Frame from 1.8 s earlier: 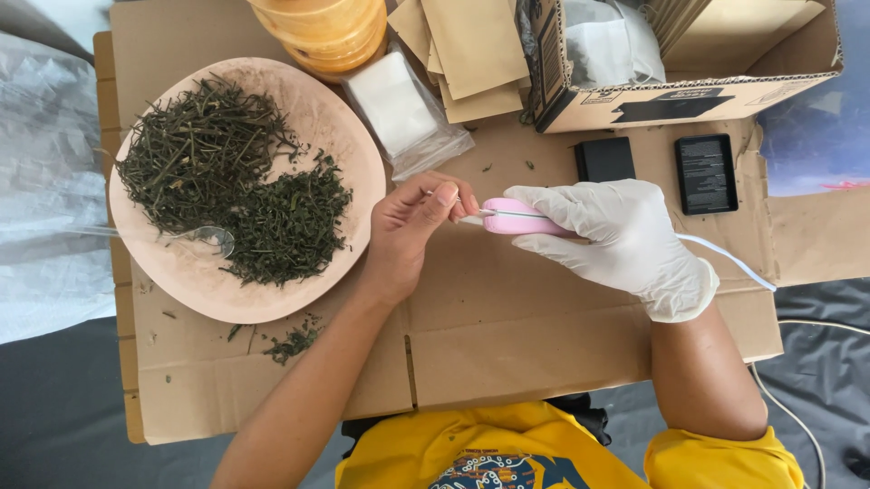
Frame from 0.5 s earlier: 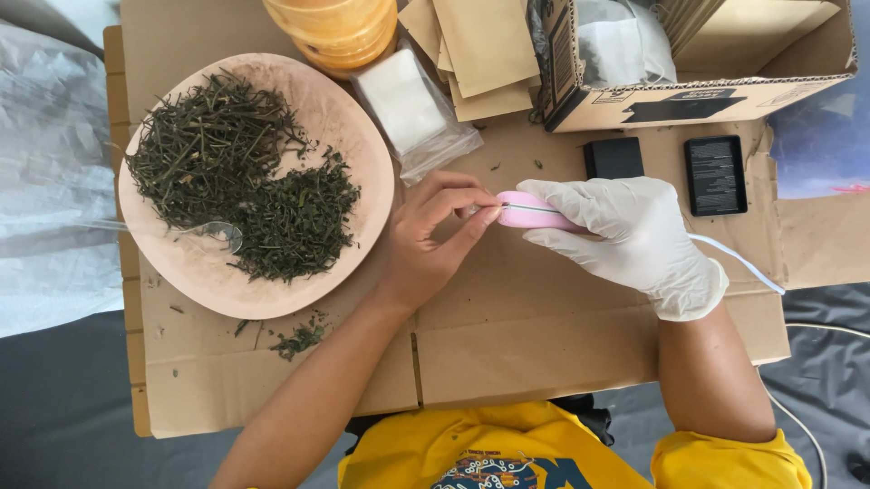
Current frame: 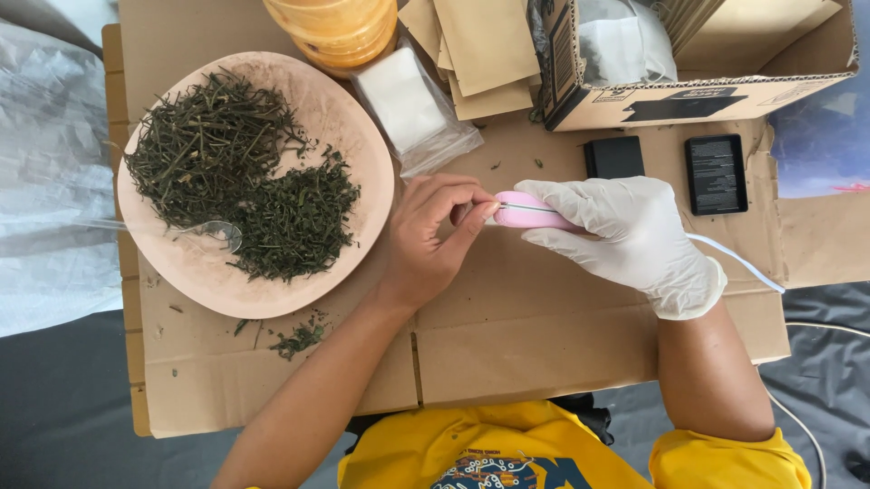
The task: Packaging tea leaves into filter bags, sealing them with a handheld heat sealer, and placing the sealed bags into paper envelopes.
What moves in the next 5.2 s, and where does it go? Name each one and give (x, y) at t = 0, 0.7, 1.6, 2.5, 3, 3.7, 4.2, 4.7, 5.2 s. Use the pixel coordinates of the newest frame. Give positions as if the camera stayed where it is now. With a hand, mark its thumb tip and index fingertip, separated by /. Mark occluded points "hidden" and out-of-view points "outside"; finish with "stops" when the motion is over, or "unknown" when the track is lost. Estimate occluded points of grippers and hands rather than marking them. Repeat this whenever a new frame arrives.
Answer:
pink handheld heat sealer: (533, 212) (535, 213) (538, 215) (554, 205) (556, 198) (551, 202) (546, 219) stops
filled white tea filter bag: (489, 217) (488, 219) (487, 215) (492, 206) (490, 200) (513, 210) (518, 220) (504, 223) (507, 219)
left hand: (494, 202)/(492, 201) (483, 202)/(484, 202) (493, 208)/(491, 206) (478, 197)/(477, 193) (469, 191)/(473, 189) (489, 207)/(492, 200) (504, 220)/(505, 211) (500, 213)/(498, 204) (504, 215)/(506, 209)
right hand: (530, 230)/(536, 191) (531, 230)/(536, 189) (531, 233)/(536, 191) (530, 226)/(538, 185) (533, 218)/(539, 178) (531, 233)/(531, 157) (520, 250)/(522, 196) (519, 241)/(528, 201) (517, 245)/(531, 205)

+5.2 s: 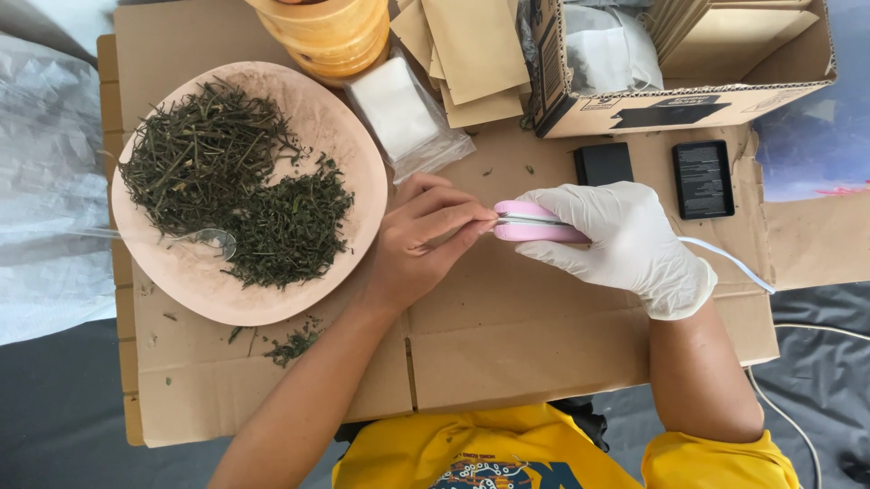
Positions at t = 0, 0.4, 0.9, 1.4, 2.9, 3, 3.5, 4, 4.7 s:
pink handheld heat sealer: (534, 223) (533, 224) (535, 224) (543, 215) (550, 209) (549, 210) (546, 224) (553, 214) (537, 226)
filled white tea filter bag: (498, 224) (490, 227) (488, 225) (488, 214) (491, 210) (488, 212) (474, 225) (471, 215) (478, 232)
left hand: (495, 220)/(497, 214) (491, 218)/(493, 214) (486, 214)/(487, 210) (474, 201)/(477, 197) (478, 201)/(478, 196) (475, 200)/(477, 196) (509, 238)/(505, 211) (488, 223)/(481, 219) (498, 237)/(496, 229)
right hand: (508, 249)/(521, 211) (514, 250)/(528, 214) (515, 249)/(529, 209) (518, 238)/(530, 202) (524, 235)/(538, 198) (522, 238)/(535, 200) (521, 252)/(528, 211) (525, 241)/(537, 200) (518, 245)/(509, 215)

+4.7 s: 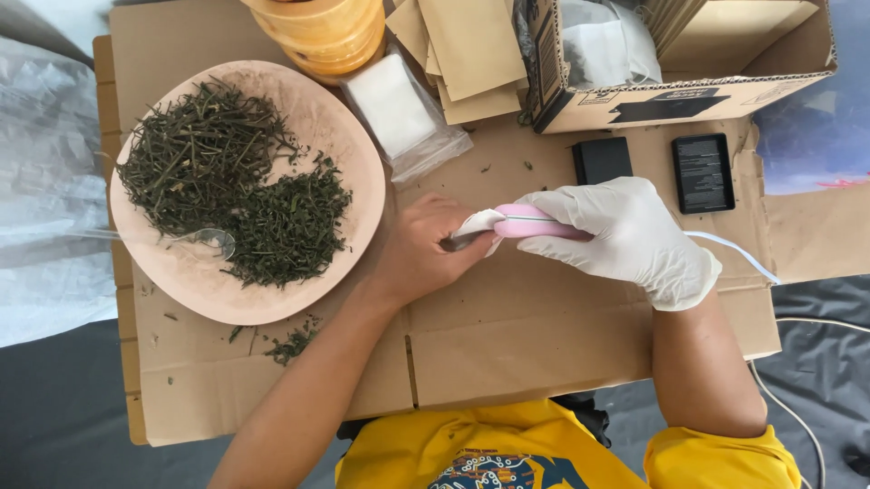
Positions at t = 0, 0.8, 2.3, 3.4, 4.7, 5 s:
pink handheld heat sealer: (534, 223) (541, 190) (524, 212) (540, 182) (539, 193) (527, 212)
filled white tea filter bag: (476, 230) (477, 177) (462, 197) (476, 197) (485, 178) (481, 219)
left hand: (496, 234)/(493, 226) (491, 214)/(486, 191) (505, 221)/(501, 229) (508, 227)/(502, 235) (459, 200)/(432, 137) (486, 209)/(496, 181)
right hand: (516, 242)/(506, 212) (534, 205)/(529, 190) (499, 231)/(505, 192) (532, 196)/(536, 171) (519, 217)/(533, 176) (503, 238)/(517, 193)

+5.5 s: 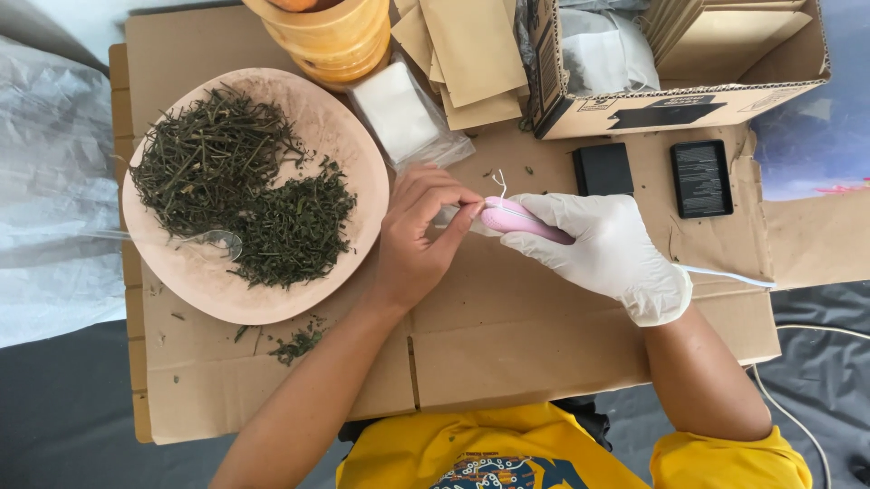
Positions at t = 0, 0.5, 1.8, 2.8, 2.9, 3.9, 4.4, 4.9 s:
filled white tea filter bag: (469, 220) (465, 215) (482, 206) (492, 221) (491, 221) (498, 217) (506, 217) (510, 222)
left hand: (479, 204)/(481, 200) (473, 201)/(475, 200) (458, 194)/(462, 184) (484, 215)/(487, 201) (484, 216)/(485, 203) (483, 217)/(474, 217) (485, 219)/(481, 220) (485, 223)/(486, 222)
right hand: (499, 246)/(509, 203) (500, 248)/(506, 206) (496, 258)/(510, 201) (504, 254)/(516, 205) (503, 255)/(515, 205) (498, 249)/(519, 199) (510, 246)/(517, 186) (523, 248)/(514, 178)

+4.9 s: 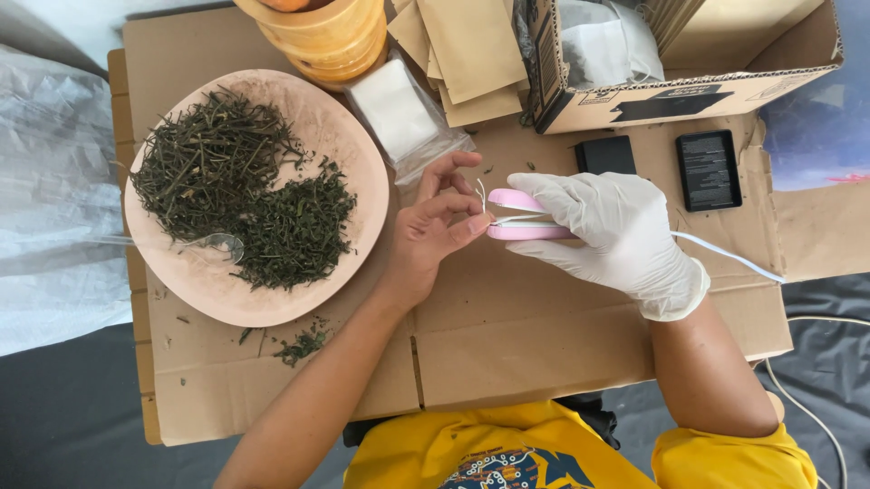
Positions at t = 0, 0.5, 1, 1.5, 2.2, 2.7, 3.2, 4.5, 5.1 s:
filled white tea filter bag: (511, 220) (504, 217) (493, 209) (487, 215) (485, 216) (469, 210) (452, 210) (465, 221) (480, 215)
left hand: (486, 222)/(486, 221) (482, 216)/(483, 214) (486, 217)/(479, 209) (477, 210)/(480, 204) (481, 211)/(485, 199) (460, 195)/(465, 196) (427, 181)/(435, 190) (456, 195)/(454, 191) (470, 204)/(469, 198)
right hand: (525, 246)/(515, 175) (526, 245)/(520, 181) (525, 239)/(524, 185) (514, 245)/(520, 196) (509, 243)/(514, 199) (501, 243)/(505, 206) (504, 245)/(504, 206) (498, 254)/(505, 192) (496, 258)/(499, 207)

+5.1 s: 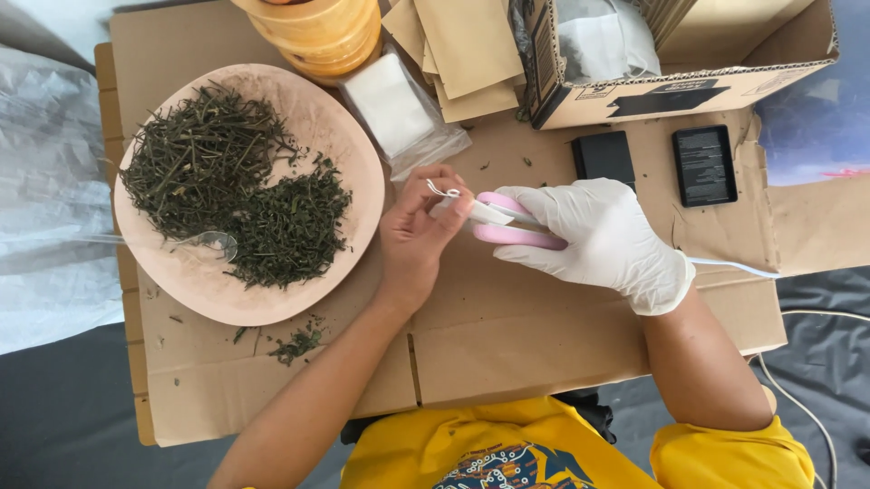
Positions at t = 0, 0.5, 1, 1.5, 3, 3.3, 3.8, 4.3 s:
pink handheld heat sealer: (517, 223) (519, 226) (524, 238) (528, 230) (535, 214) (541, 212) (563, 185) (513, 219)
filled white tea filter bag: (478, 212) (504, 222) (505, 225) (489, 225) (490, 236) (489, 235) (474, 219) (460, 197)
left hand: (468, 201)/(467, 195) (488, 220)/(499, 209) (492, 226)/(520, 214) (519, 271)/(518, 184) (506, 247)/(508, 234) (498, 246)/(499, 237) (472, 235)/(476, 221) (480, 212)/(477, 185)
right hand: (495, 255)/(498, 203) (500, 257)/(510, 201) (499, 261)/(508, 224) (508, 247)/(522, 219) (523, 240)/(532, 210) (522, 239)/(532, 205) (548, 199)/(556, 185) (491, 249)/(495, 188)

